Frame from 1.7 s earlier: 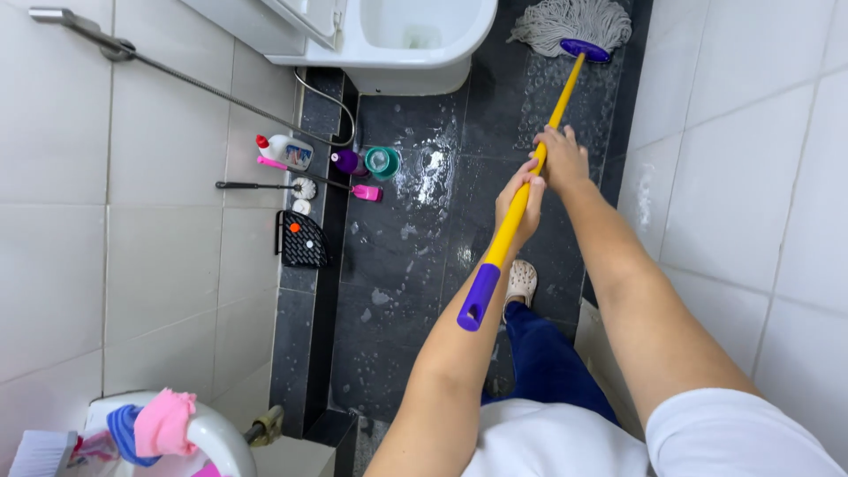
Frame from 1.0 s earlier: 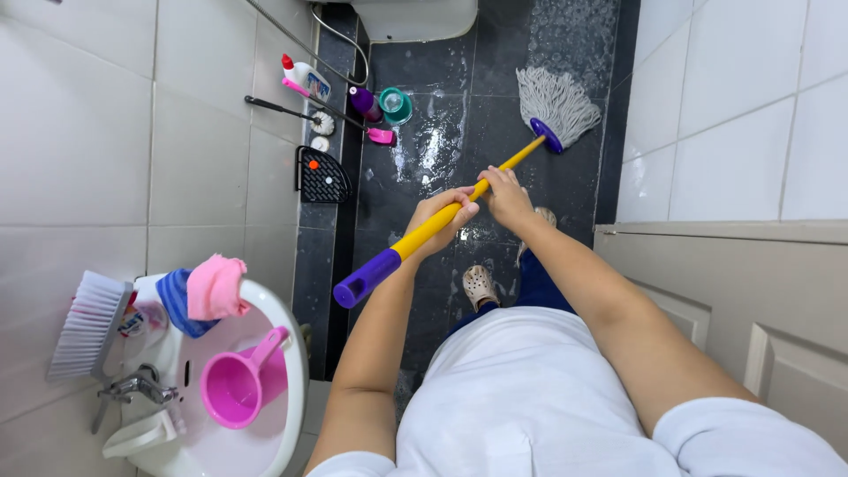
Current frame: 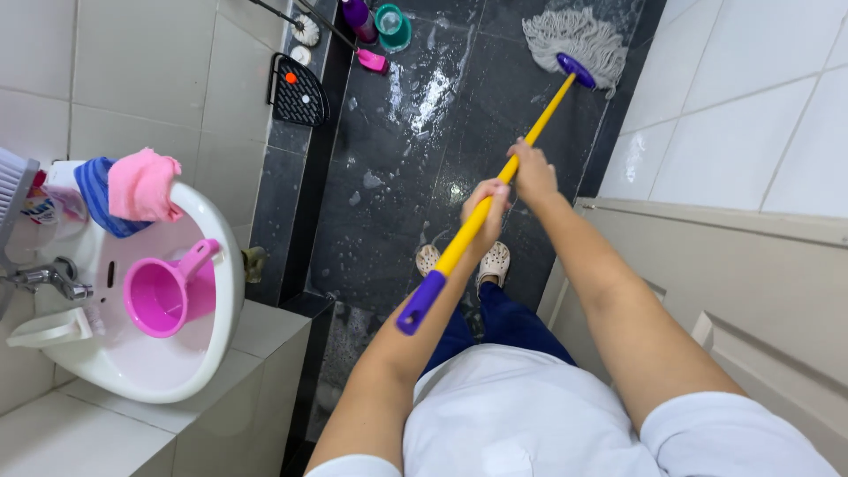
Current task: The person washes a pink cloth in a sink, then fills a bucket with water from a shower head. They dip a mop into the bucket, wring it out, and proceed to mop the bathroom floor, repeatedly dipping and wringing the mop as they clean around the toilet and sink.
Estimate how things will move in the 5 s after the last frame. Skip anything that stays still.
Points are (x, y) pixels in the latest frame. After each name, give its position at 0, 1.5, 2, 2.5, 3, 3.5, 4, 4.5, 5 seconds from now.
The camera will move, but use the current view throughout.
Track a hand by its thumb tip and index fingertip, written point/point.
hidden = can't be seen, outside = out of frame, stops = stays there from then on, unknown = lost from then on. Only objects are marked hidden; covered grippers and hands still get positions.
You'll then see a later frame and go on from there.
string mop with yellow and purple handle: (527, 140) (403, 226) (474, 245) (507, 226) (472, 251) (415, 258) (477, 177) (549, 112) outside
left hand: (500, 189)/(503, 194) (402, 268)/(392, 269) (453, 273)/(460, 271) (397, 276)/(419, 275) (403, 306)/(406, 295) (390, 292)/(390, 289) (492, 188)/(486, 192) outside/(626, 22) outside
right hand: (512, 170)/(510, 156) (387, 230)/(394, 225) (461, 246)/(468, 237) (466, 253)/(468, 237) (449, 239)/(455, 235) (420, 240)/(425, 230) (459, 195)/(486, 178) (531, 118)/(530, 111) outside

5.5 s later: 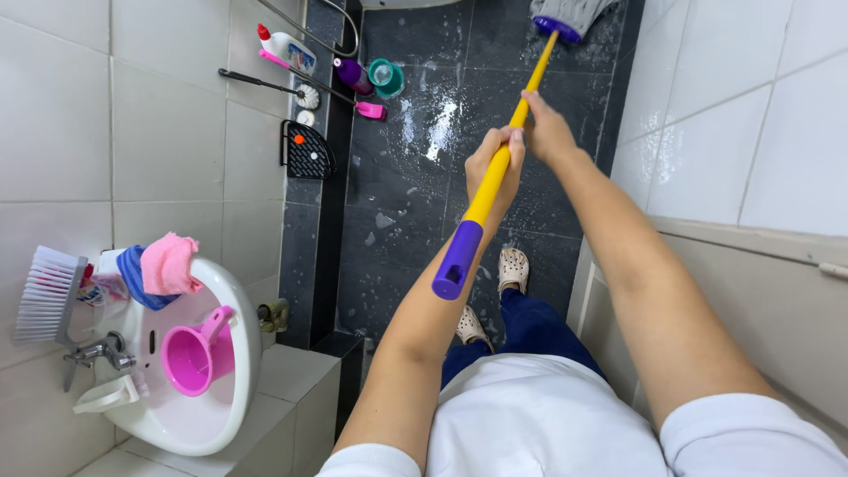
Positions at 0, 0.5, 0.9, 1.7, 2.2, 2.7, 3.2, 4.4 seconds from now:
string mop with yellow and purple handle: (525, 103) (502, 183) (493, 169) outside outside (491, 84) (419, 189) outside
left hand: (517, 133)/(516, 137) (499, 248)/(495, 233) (487, 231)/(484, 226) (490, 10)/(496, 2) outside (467, 158)/(465, 153) (400, 259)/(397, 254) outside
right hand: (520, 121)/(525, 91) (509, 184)/(500, 176) (501, 161)/(495, 172) (508, 13)/(502, 24) outside (481, 105)/(490, 102) (428, 188)/(426, 195) outside

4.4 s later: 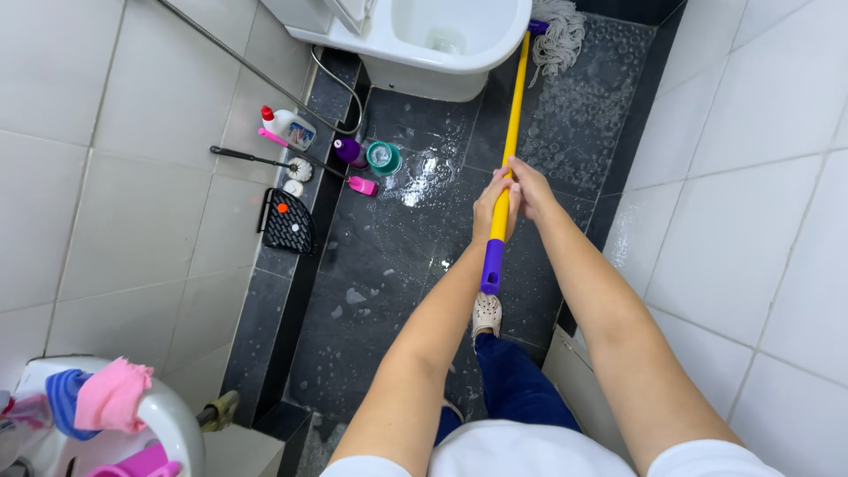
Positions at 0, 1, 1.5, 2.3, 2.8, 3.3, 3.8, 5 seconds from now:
string mop with yellow and purple handle: (510, 148) (474, 239) (459, 226) (563, 148) (559, 184) (491, 327) (500, 390) (369, 423)
left hand: (518, 186)/(512, 178) (467, 291)/(465, 284) (415, 296)/(420, 290) (529, 207)/(534, 199) (532, 251)/(536, 240) (446, 401)/(451, 393) (470, 470)/(474, 462) outside
right hand: (514, 155)/(505, 156) (497, 221)/(478, 222) (464, 219)/(449, 226) (552, 151)/(548, 154) (538, 214)/(540, 184) (471, 332)/(468, 319) (480, 388)/(484, 378) (384, 385)/(397, 358)

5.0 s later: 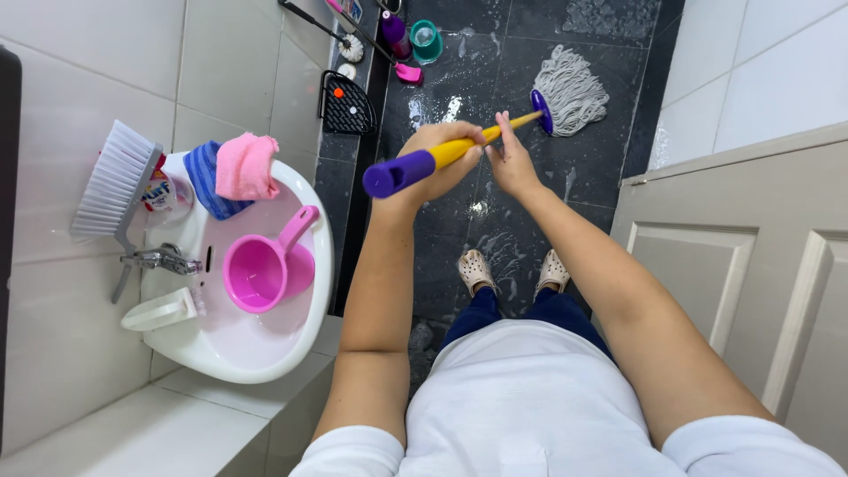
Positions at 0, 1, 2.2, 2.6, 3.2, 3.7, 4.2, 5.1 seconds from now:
string mop with yellow and purple handle: (497, 131) (506, 90) (667, 46) (646, 22) (492, 163) (482, 160) (484, 49) (483, 37)
left hand: (479, 153)/(483, 141) (527, 93)/(506, 75) outside outside (502, 173)/(486, 177) (487, 170)/(485, 171) (503, 54)/(504, 56) outside/(498, 5)
right hand: (489, 148)/(502, 111) (473, 117)/(477, 97) (621, 71)/(616, 56) (609, 54)/(605, 43) (481, 170)/(483, 162) (475, 158)/(476, 150) (474, 71)/(473, 62) (490, 63)/(485, 54)

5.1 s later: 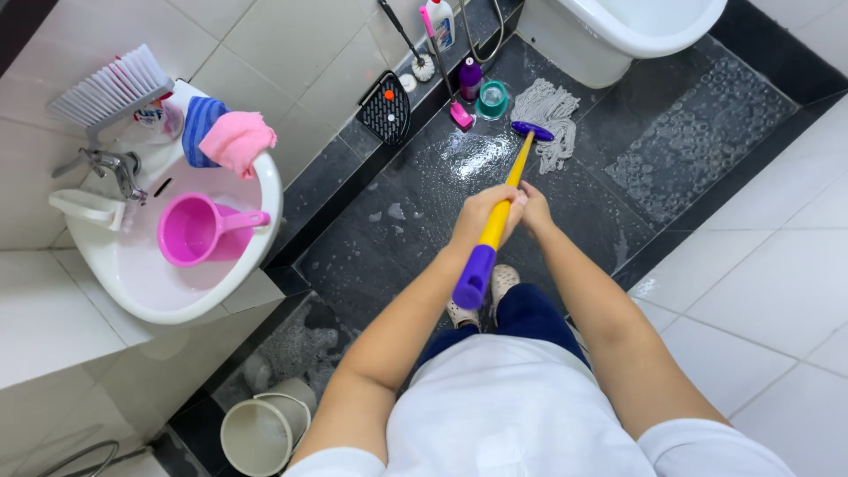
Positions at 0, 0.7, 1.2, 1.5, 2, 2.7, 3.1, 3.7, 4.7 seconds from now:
string mop with yellow and purple handle: (513, 182) (623, 89) (602, 33) outside outside (615, 45) (563, 103) (483, 145) (544, 134)
left hand: (522, 198)/(517, 196) (698, 54)/(674, 68) outside outside outside outside/(677, 7) (566, 66)/(575, 87) (493, 102)/(485, 111) (654, 56)/(642, 61)
right hand: (517, 189)/(520, 176) (601, 87)/(583, 93) (573, 38)/(561, 41) outside/(561, 7) (564, 4)/(557, 18) (573, 76)/(570, 88) (531, 125)/(528, 139) (429, 149)/(423, 167) (532, 161)/(500, 160)

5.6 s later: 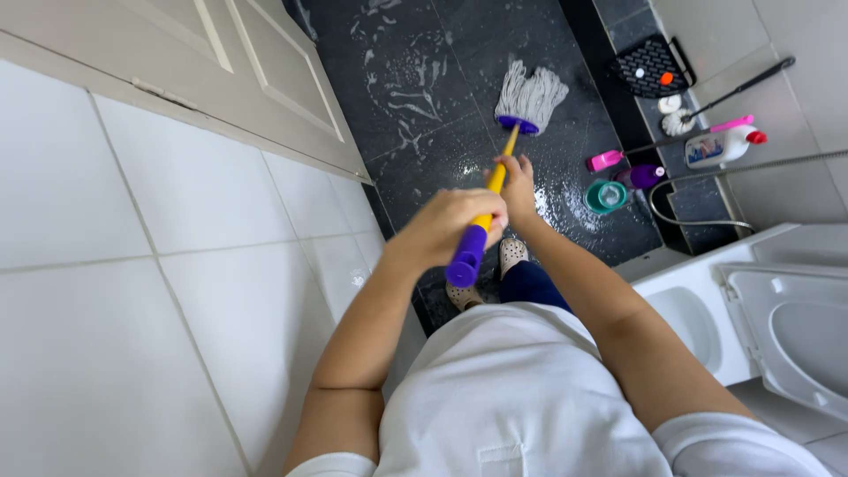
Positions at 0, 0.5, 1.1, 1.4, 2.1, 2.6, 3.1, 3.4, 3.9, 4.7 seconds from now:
string mop with yellow and purple handle: (502, 166) (517, 96) outside outside (448, 133) (438, 142) (438, 20) (432, 39) (423, 160) (383, 190)
left hand: (503, 229)/(499, 226) (538, 132)/(535, 125) outside (537, 24)/(536, 23) (459, 192)/(456, 189) (463, 199)/(458, 197) (462, 54)/(458, 54) (453, 96)/(448, 94) (431, 236)/(427, 232) (391, 256)/(387, 257)
right hand: (490, 168)/(501, 155) (503, 108)/(499, 104) (513, 31)/outside (500, 59)/(502, 28) (433, 178)/(440, 160) (444, 174)/(432, 164) (449, 81)/(437, 47) (452, 111)/(436, 79) (419, 193)/(421, 168) (387, 220)/(387, 203)

